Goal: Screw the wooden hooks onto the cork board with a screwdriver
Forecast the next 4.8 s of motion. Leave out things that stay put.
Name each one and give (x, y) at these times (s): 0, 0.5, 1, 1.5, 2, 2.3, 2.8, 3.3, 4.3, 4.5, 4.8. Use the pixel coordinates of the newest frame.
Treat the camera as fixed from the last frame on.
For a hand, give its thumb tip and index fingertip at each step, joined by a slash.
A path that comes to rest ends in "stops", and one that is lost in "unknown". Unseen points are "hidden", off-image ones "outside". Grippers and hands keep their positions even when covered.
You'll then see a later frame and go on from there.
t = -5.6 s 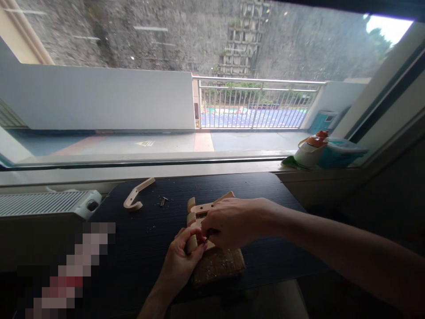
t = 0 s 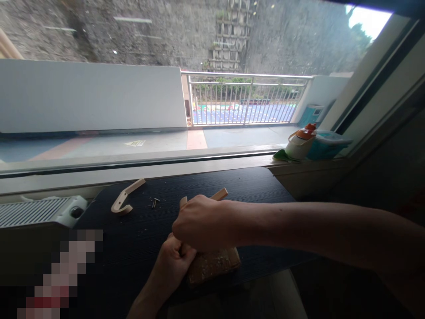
wooden hook: hidden (187, 244) hidden hidden hidden (185, 245) (186, 247) (202, 243) (186, 243) stops
left hand: (194, 246)/(194, 249) (195, 243)/(195, 245) (194, 245)/(194, 249) (195, 246)/(189, 258) (195, 245)/(191, 253) (193, 245)/(191, 252) (195, 244)/(193, 249) (197, 243)/(196, 245) (196, 244)/(196, 237) (197, 244)/(195, 243) (197, 244)/(196, 241)
right hand: (194, 235)/(196, 241) (198, 233)/(198, 233) (191, 234)/(195, 239) (190, 239)/(195, 242) (195, 234)/(198, 238) (196, 234)/(200, 236) (195, 230)/(194, 234) (200, 226)/(199, 232) (201, 237)/(198, 233) (201, 237)/(199, 236) (201, 239)/(200, 239)

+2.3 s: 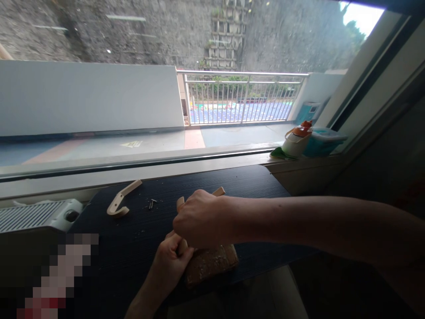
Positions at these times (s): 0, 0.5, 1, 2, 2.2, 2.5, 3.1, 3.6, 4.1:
wooden hook: (183, 245) (184, 247) (199, 243) (184, 243) stops
left hand: (191, 245)/(189, 252) (193, 244)/(191, 249) (194, 242)/(193, 245) (194, 244)/(194, 236) (194, 244)/(192, 243) (195, 244)/(194, 241) (203, 281)/(200, 254) (204, 259)/(201, 247) (199, 261)/(200, 248)
right hand: (192, 234)/(196, 236) (192, 230)/(191, 234) (196, 226)/(196, 231) (197, 237)/(195, 233) (197, 237)/(196, 236) (197, 239)/(197, 239) (201, 238)/(198, 238) (200, 238)/(198, 236) (198, 233)/(201, 237)

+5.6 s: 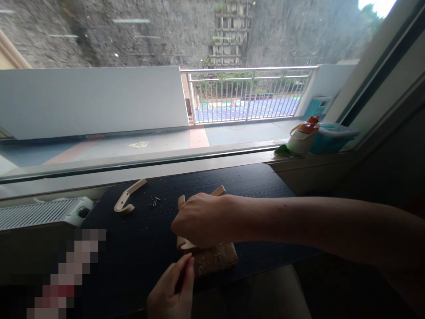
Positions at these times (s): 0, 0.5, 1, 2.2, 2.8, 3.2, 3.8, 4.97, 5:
wooden hook: (187, 245) (184, 243) (209, 241) (184, 239) (205, 239) (205, 240) (184, 240) (207, 241) (207, 242)
left hand: (192, 263)/(191, 255) (194, 245)/(196, 252) (196, 246)/(197, 245) (193, 243)/(194, 240) stops
right hand: (194, 236)/(192, 239) (194, 234)/(197, 240) (199, 231)/(196, 235) (195, 228)/(196, 232) (191, 226)/(195, 227) (197, 225)/(195, 232) (192, 226)/(194, 235) (191, 229)/(195, 231) (192, 229)/(195, 231)

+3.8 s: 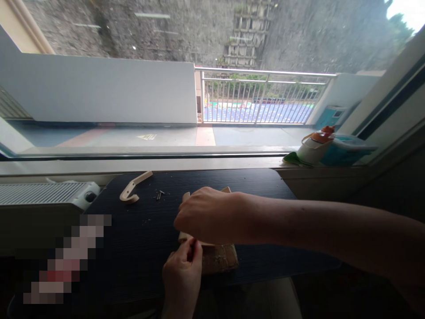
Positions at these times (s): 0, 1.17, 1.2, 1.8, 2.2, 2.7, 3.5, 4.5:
wooden hook: (187, 237) (210, 242) (210, 243) (185, 237) hidden hidden hidden hidden
left hand: (196, 240)/(197, 238) (198, 240)/(197, 240) (198, 240)/(197, 240) (195, 241)/(197, 241) (195, 241)/(197, 256) (191, 247)/(196, 258) (191, 250)/(195, 266) (195, 244)/(197, 256)
right hand: (199, 225)/(200, 235) (198, 228)/(201, 230) (199, 228)/(201, 230) (196, 227)/(203, 233) (195, 234)/(203, 239) (201, 229)/(202, 239) (202, 227)/(206, 241) (197, 230)/(206, 240)

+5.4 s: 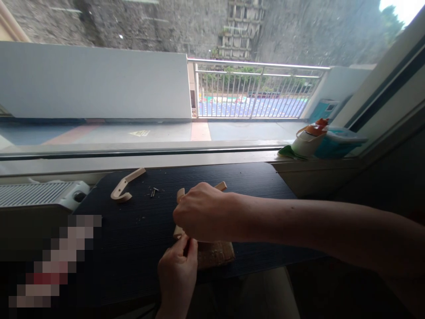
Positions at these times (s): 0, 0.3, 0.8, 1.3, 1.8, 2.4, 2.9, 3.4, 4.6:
wooden hook: (180, 233) (180, 233) (180, 233) hidden hidden hidden (205, 240) (180, 234) (178, 235)
left hand: (191, 238)/(194, 245) (189, 240)/(194, 250) (190, 239)/(193, 249) (189, 239)/(194, 247) (191, 237)/(194, 247) (189, 238)/(193, 250) (190, 236)/(192, 232) (191, 236)/(193, 234) (190, 237)/(194, 239)

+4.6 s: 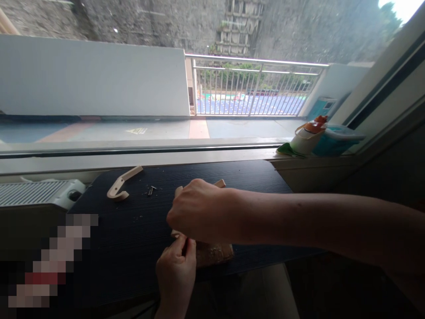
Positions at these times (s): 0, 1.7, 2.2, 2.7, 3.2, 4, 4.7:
wooden hook: (177, 234) hidden (180, 232) hidden hidden (212, 240) (178, 233)
left hand: (188, 236)/(192, 237) (186, 226)/(190, 238) (190, 236)/(192, 235) (188, 239)/(192, 250) (186, 242)/(190, 253) (189, 236)/(193, 238) (188, 238)/(192, 242)
right hand: (189, 220)/(195, 227) (184, 227)/(186, 238) (193, 224)/(194, 231) (188, 226)/(194, 235) (191, 227)/(192, 243) (190, 226)/(192, 228) (186, 221)/(189, 229)

